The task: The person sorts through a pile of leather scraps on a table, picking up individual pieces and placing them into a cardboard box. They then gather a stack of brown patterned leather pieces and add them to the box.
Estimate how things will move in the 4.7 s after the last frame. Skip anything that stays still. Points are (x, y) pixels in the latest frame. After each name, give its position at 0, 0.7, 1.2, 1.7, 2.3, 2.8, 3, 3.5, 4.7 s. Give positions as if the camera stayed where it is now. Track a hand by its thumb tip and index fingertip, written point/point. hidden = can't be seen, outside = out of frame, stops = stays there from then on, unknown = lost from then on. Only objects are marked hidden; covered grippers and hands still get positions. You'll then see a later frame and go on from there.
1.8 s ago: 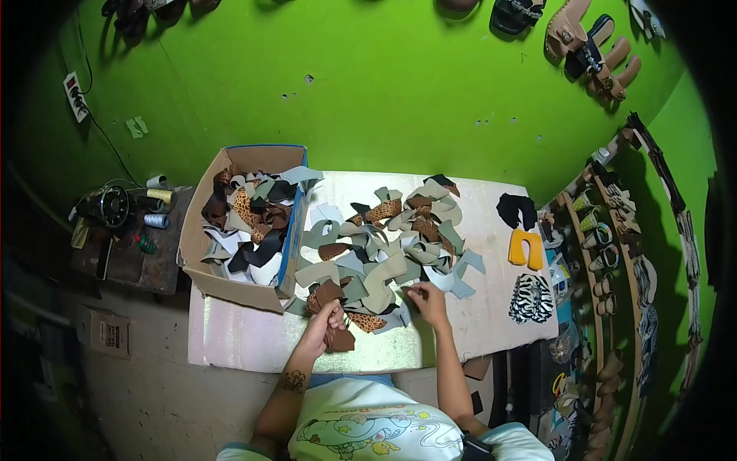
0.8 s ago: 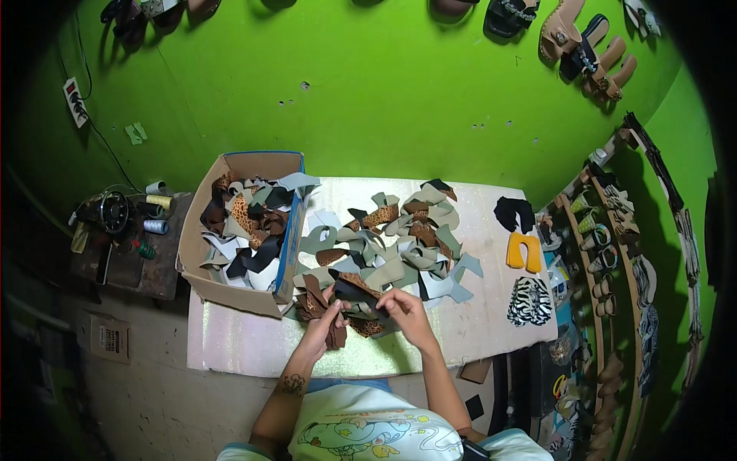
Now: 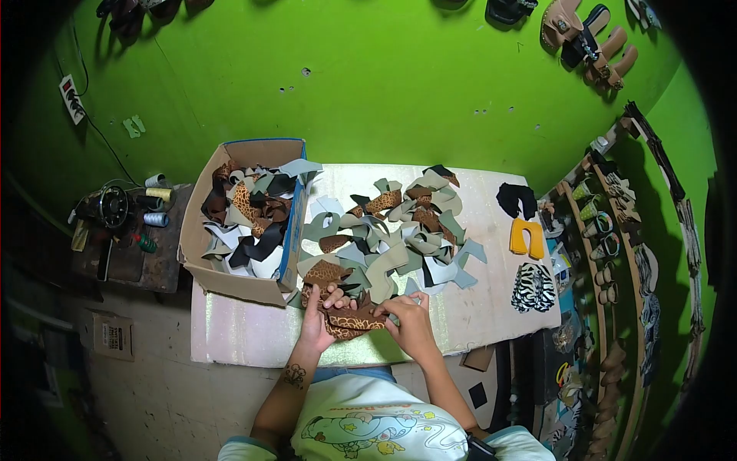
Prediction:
stack of brown leopard-print leather pieces: (346, 315) (325, 305) (314, 289) (278, 245) (269, 255) (252, 284) (253, 318) (299, 370) (318, 335)
brown leopard-print leather piece: (334, 243) (334, 243) (334, 243) (342, 245) (361, 190) (273, 221) (271, 255) hidden hidden
left hand: (312, 284)/(329, 292) (321, 285)/(324, 292) (297, 270)/(302, 290) (264, 230)/(267, 255) (253, 236)/(266, 250) (225, 230)/(269, 233) (231, 275)/(277, 285) (286, 344)/(309, 340) (311, 313)/(311, 330)
right hand: (386, 322)/(382, 313) (356, 326)/(351, 314) (374, 294)/(369, 287) (348, 247)/(350, 243) (348, 192)/(350, 191) (254, 243)/(264, 220) (259, 263)/(264, 232) (320, 385)/(322, 371) (388, 333)/(384, 326)

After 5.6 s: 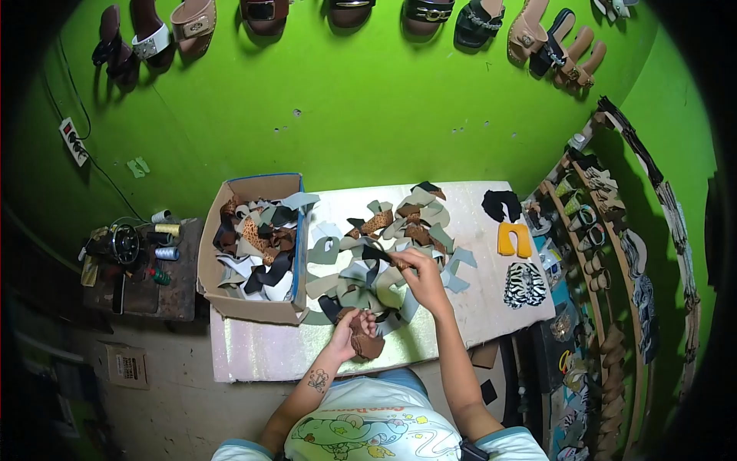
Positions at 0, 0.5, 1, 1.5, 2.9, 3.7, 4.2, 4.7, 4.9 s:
stack of brown leopard-print leather pieces: (363, 335) (362, 298) (346, 299) (359, 307) (302, 289) (403, 295) (412, 293) (420, 285) (419, 284)
brown leopard-print leather piece: (385, 257) (370, 302) (352, 312) hidden hidden hidden hidden hidden hidden
brown leopard-print leather piece: hidden hidden hidden hidden (343, 295) (405, 263) (421, 288) (414, 273) (412, 276)
left hand: (357, 309)/(368, 313) (334, 268)/(355, 272) (332, 272)/(343, 270) (364, 297)/(367, 302) (293, 265)/(295, 278) (397, 274)/(410, 275) (407, 270)/(412, 268) (421, 267)/(429, 266) (429, 268)/(433, 266)
right hand: (401, 266)/(394, 260) (395, 301)/(381, 289) (381, 303)/(366, 301) (376, 287)/(369, 278) (354, 297)/(354, 295) (430, 263)/(432, 245) (432, 303)/(432, 275) (468, 276)/(463, 277) (473, 274)/(462, 262)

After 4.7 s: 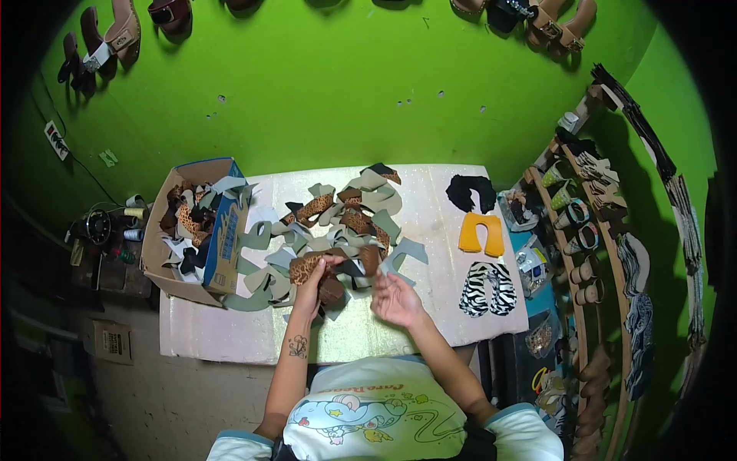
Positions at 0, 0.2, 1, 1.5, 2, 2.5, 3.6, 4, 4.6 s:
stack of brown leopard-print leather pieces: (320, 280) (320, 279) (318, 297) (324, 286) (341, 277) (369, 283) (333, 277) (331, 296) (339, 297)
brown leopard-print leather piece: (356, 221) (356, 221) (356, 221) (352, 218) (366, 187) (377, 195) (321, 269) (359, 273) (355, 284)
dark grey leather piece: hidden hidden hidden hidden hidden hidden (321, 246) (347, 265) (346, 267)
left hand: (321, 260)/(335, 259) (331, 262)/(342, 260) (310, 272)/(317, 267) (319, 263)/(319, 270) (337, 251)/(336, 252) (352, 257)/(368, 257) (348, 259)/(345, 256) (333, 270)/(339, 275) (337, 274)/(349, 275)
right hand: (389, 275)/(379, 276) (393, 273)/(384, 257) (353, 300)/(349, 296) (356, 228)/(360, 214) (379, 195)/(376, 192) (374, 204)/(385, 187) (363, 283)/(370, 273) (360, 280)/(358, 276) (360, 283)/(350, 280)

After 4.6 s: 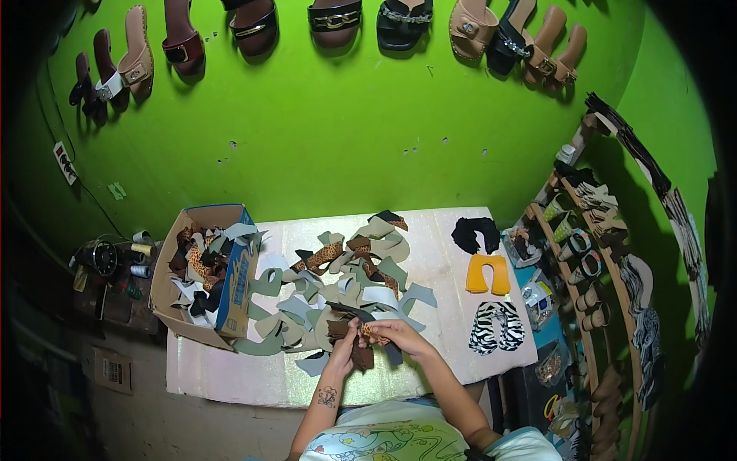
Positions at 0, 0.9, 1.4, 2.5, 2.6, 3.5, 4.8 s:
stack of brown leopard-print leather pieces: (352, 343) (354, 326) (367, 325) (351, 341) (346, 341) (310, 340) (327, 307)
brown leopard-print leather piece: (368, 331) (368, 315) (376, 297) hidden hidden hidden hidden
brown leopard-print leather piece: (387, 280) (387, 280) (387, 280) (387, 280) (387, 280) (387, 280) (385, 262)
dark grey leather piece: (359, 315) (364, 309) (396, 307) hidden hidden hidden hidden
left hand: (350, 322)/(362, 322) (346, 310)/(364, 304) (348, 301)/(365, 303) (342, 320)/(346, 325) (336, 323)/(342, 328) (291, 325)/(296, 335) (319, 289)/(331, 286)
right hand: (374, 330)/(364, 327) (381, 322)/(361, 319) (393, 318)/(387, 310) (372, 351)/(366, 338) (369, 349)/(361, 340) (387, 295)/(384, 276) (400, 266)/(402, 255)

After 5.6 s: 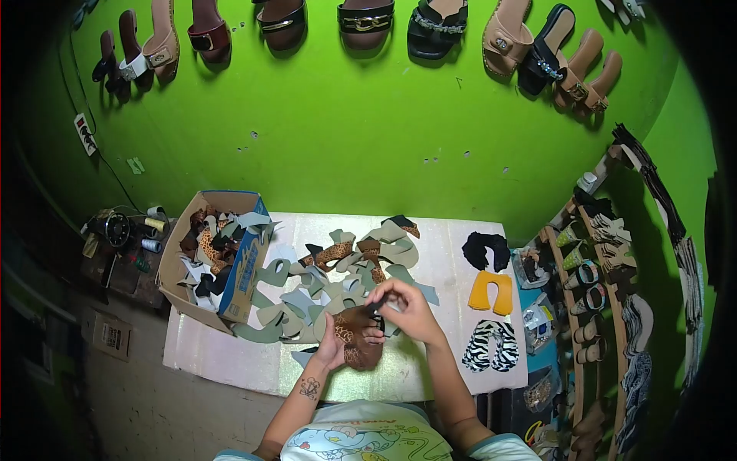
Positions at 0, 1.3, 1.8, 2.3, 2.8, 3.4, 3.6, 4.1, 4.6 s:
stack of brown leopard-print leather pieces: (357, 341) (356, 321) (345, 298) (339, 305) (363, 328) (358, 330) (331, 326) (295, 324) (321, 325)
brown leopard-print leather piece: (368, 247) (368, 247) (369, 246) (373, 254) (396, 263) (365, 332) hidden hidden hidden
leopard-print piece with black tip: (334, 252) (334, 252) (334, 252) (334, 252) (334, 252) (334, 252) (334, 252) (317, 255) (324, 307)
left hand: (326, 310)/(372, 317) (350, 301)/(359, 305) (332, 282)/(336, 291) (326, 286)/(328, 295) (361, 304)/(371, 306) (348, 307)/(352, 315) (316, 301)/(319, 314) (285, 299)/(287, 306) (317, 298)/(330, 306)
right hand: (377, 308)/(378, 299) (373, 324)/(370, 313) (373, 261)/(375, 257) (375, 251)/(373, 250) (398, 263)/(390, 265) (368, 326)/(374, 328) (357, 288)/(356, 280) (319, 253)/(319, 254) (336, 322)/(337, 325)

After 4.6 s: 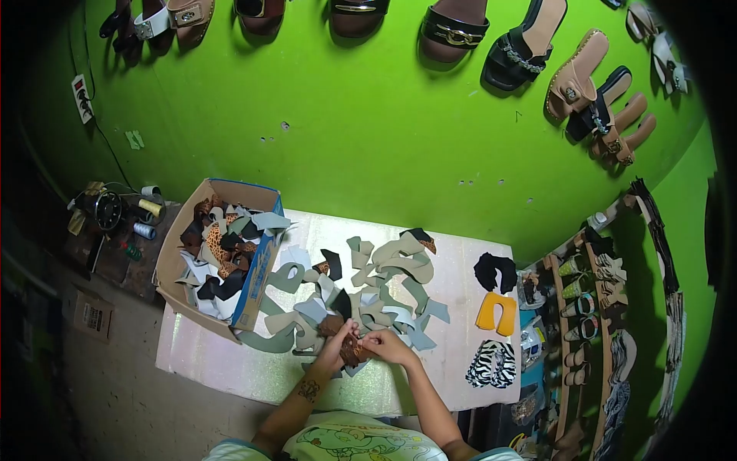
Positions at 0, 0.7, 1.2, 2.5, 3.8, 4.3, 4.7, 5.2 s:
stack of brown leopard-print leather pieces: (346, 343) (318, 327) (336, 346) (361, 360) (392, 290) (397, 312) (379, 338) (432, 377)
leopard-print piece with black tip: (347, 324) (318, 325) hidden hidden hidden hidden hidden hidden
leopard-print piece with black tip: (328, 265) (341, 271) (388, 317) (369, 358) hidden hidden hidden hidden
leopard-print piece with black tip: (424, 240) (424, 240) (424, 240) (424, 240) (420, 240) (433, 243) (448, 268) (426, 335)
left hand: (343, 316)/(355, 325) (294, 308)/(302, 314) (329, 317)/(339, 325) (348, 330)/(351, 339) (387, 273)/(389, 282) (403, 293)/(406, 298) (372, 313)/(379, 312) (387, 348)/(435, 350)
right hand: (361, 342)/(360, 344) (343, 274)/(347, 273) (387, 305)/(389, 315) (387, 365)/(386, 357) (424, 248)/(429, 245) (433, 241)/(430, 228) (458, 268)/(448, 255) (444, 314)/(426, 297)

